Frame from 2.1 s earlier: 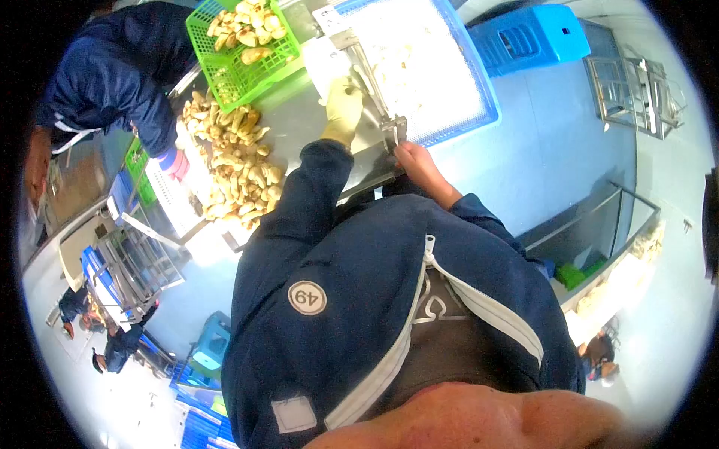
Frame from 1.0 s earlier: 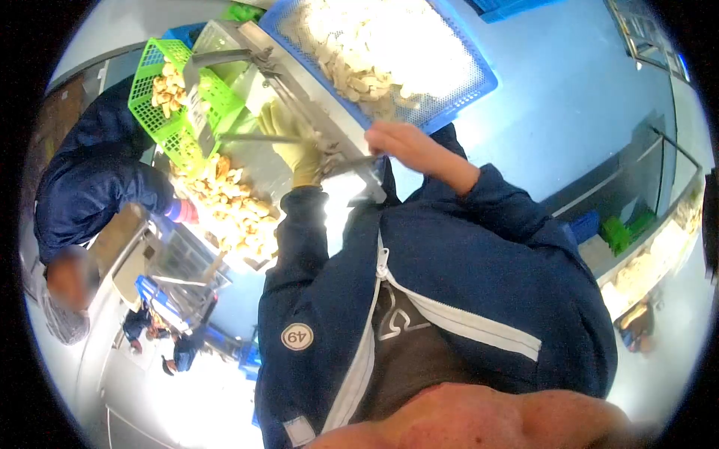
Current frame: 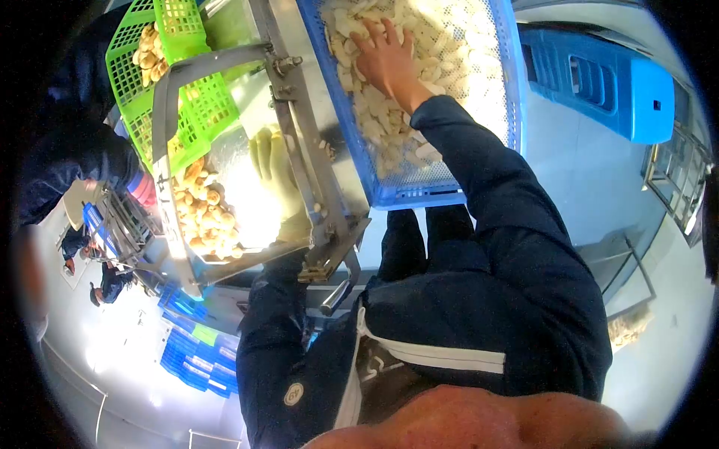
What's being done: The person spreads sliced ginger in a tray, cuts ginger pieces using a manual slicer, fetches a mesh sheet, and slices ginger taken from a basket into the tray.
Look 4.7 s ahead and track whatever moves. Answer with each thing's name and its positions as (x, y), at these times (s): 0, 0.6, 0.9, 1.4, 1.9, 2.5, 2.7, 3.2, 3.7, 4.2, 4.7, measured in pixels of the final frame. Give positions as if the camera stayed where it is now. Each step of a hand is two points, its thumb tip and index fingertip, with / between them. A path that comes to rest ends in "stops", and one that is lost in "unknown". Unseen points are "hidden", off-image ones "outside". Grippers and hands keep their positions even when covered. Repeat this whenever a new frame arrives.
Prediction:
left hand: (293, 151)/(277, 134) (297, 147)/(276, 131) (291, 150)/(277, 129) (287, 155)/(274, 138) (291, 155)/(272, 139) (292, 155)/(272, 138) (292, 156)/(272, 139) (296, 158)/(274, 139) (314, 147)/(283, 127) (304, 152)/(273, 134) (300, 153)/(271, 136)
right hand: (360, 58)/(354, 35) (358, 77)/(344, 60) (406, 59)/(399, 40) (394, 91)/(379, 74) (408, 109)/(390, 88) (413, 31)/(410, 5) (387, 59)/(378, 38) (380, 37)/(378, 14) (351, 41)/(341, 21) (426, 54)/(420, 32) outside

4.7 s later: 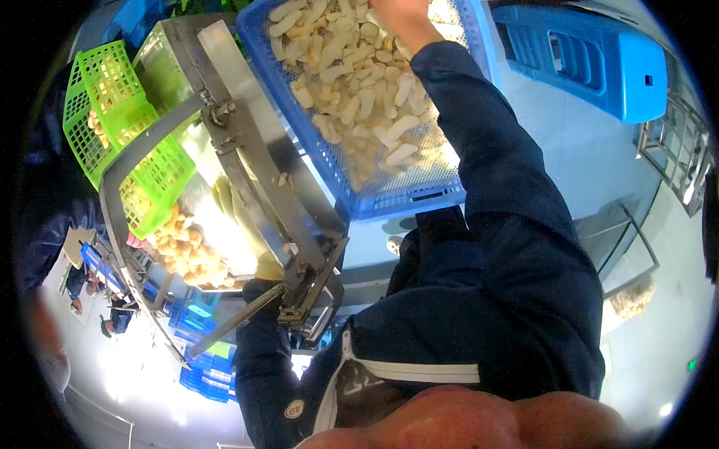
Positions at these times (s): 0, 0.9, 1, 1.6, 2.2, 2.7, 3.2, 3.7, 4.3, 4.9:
pile of ginger slices: (362, 81) (363, 77) (362, 78) (363, 77) (365, 79) (368, 81) (367, 83) (367, 80) (371, 80) (373, 90)
left hand: (262, 193)/(228, 183) (250, 198)/(231, 181) stops
right hand: outside (395, 62)/(389, 44) (401, 67)/(396, 48) (413, 4)/outside (380, 118)/(371, 95) (325, 98)/(314, 80) (348, 128)/(330, 109) (312, 93)/(300, 74) (342, 127)/(325, 109) (431, 144)/(425, 119)

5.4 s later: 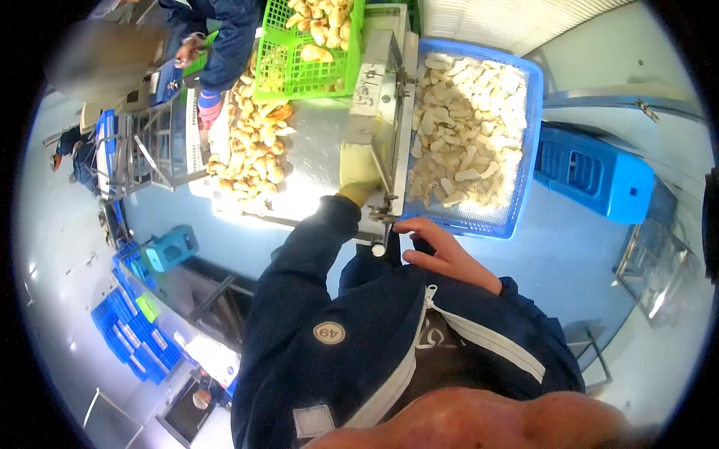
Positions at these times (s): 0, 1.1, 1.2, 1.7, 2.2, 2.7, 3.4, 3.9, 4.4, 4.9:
metal slicer lever with blade: (382, 152) (401, 146) (402, 148) (407, 142) (402, 142) (414, 137) (402, 141) stops
ginger piece: (317, 53) (341, 105) (359, 133) (379, 154) (382, 152) (384, 152) (385, 150) (389, 152) (392, 150) (395, 148)
left hand: (381, 146)/(377, 123) (347, 116)/(355, 91) (373, 137)/(377, 125) (383, 159)/(381, 148) (385, 160)/(376, 156) (386, 160)/(377, 156) (388, 160)/(381, 156) (389, 161)/(387, 144) (390, 160)/(392, 142) (391, 156)/(395, 143)
right hand: (408, 254)/(400, 227) (372, 239)/(366, 241) (372, 239)/(366, 242) (375, 237)/(372, 241) (372, 239)/(372, 245) (380, 233)/(380, 240) (374, 239)/(373, 248) stops

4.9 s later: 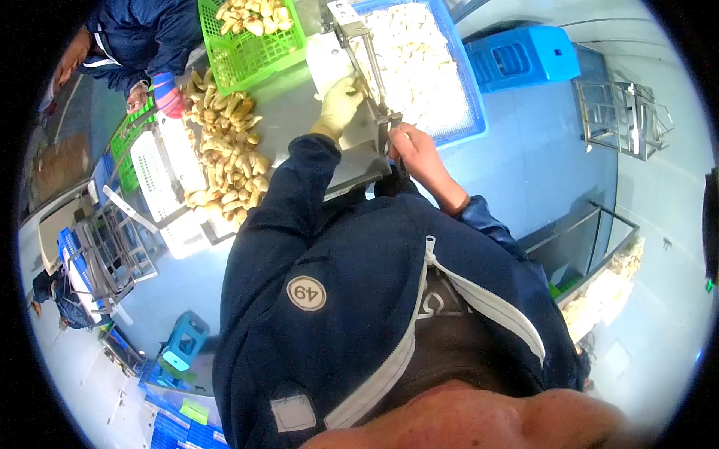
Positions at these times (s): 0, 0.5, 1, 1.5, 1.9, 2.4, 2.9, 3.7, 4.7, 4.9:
ginger piece: hidden hidden hidden hidden hidden hidden hidden (267, 18) (353, 84) (351, 87)
left hand: (360, 94)/(357, 83) (358, 94)/(358, 83) (359, 92)/(353, 75) (359, 92)/(345, 69) (357, 91)/(342, 69) (358, 89)/(345, 72) (372, 80)/(365, 72) (274, 23)/(270, 21) (360, 95)/(357, 92) (359, 99)/(355, 93)
right hand: (394, 133)/(394, 147) (394, 133)/(394, 148) (392, 146)/(392, 159) (394, 144)/(392, 155) (390, 151)/(390, 160) (390, 149)/(391, 160) (388, 152)/(389, 154) (389, 148)/(390, 154) stops

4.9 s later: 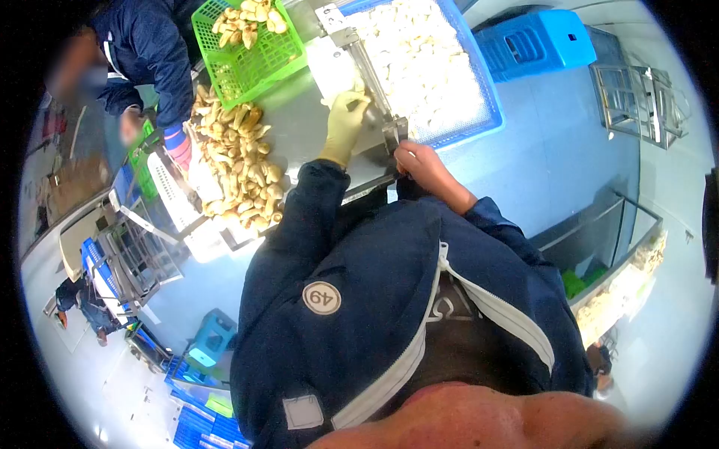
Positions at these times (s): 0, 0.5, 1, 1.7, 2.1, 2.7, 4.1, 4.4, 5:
left hand: (366, 102)/(361, 96) (356, 97)/(347, 87) (368, 96)/(357, 91) (366, 96)/(358, 92) (366, 96)/(358, 89) (369, 97)/(364, 90) (361, 94)/(355, 85) (358, 96)/(353, 90) (374, 81)/(374, 68)

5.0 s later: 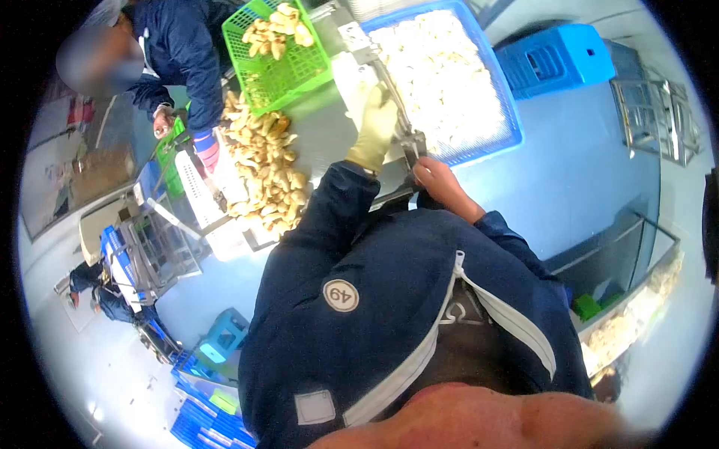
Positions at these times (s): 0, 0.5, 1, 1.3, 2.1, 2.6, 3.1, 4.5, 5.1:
ginger piece: hidden (267, 38) (286, 47) (361, 100) (381, 106) (382, 105) stops
left hand: (396, 97)/(396, 84) (282, 41)/(276, 39) (301, 48)/(297, 40) (371, 103)/(362, 86) (390, 115)/(385, 100) (389, 114)/(383, 99) (388, 113)/(380, 97) (387, 111)/(373, 87) (386, 106)/(373, 86)

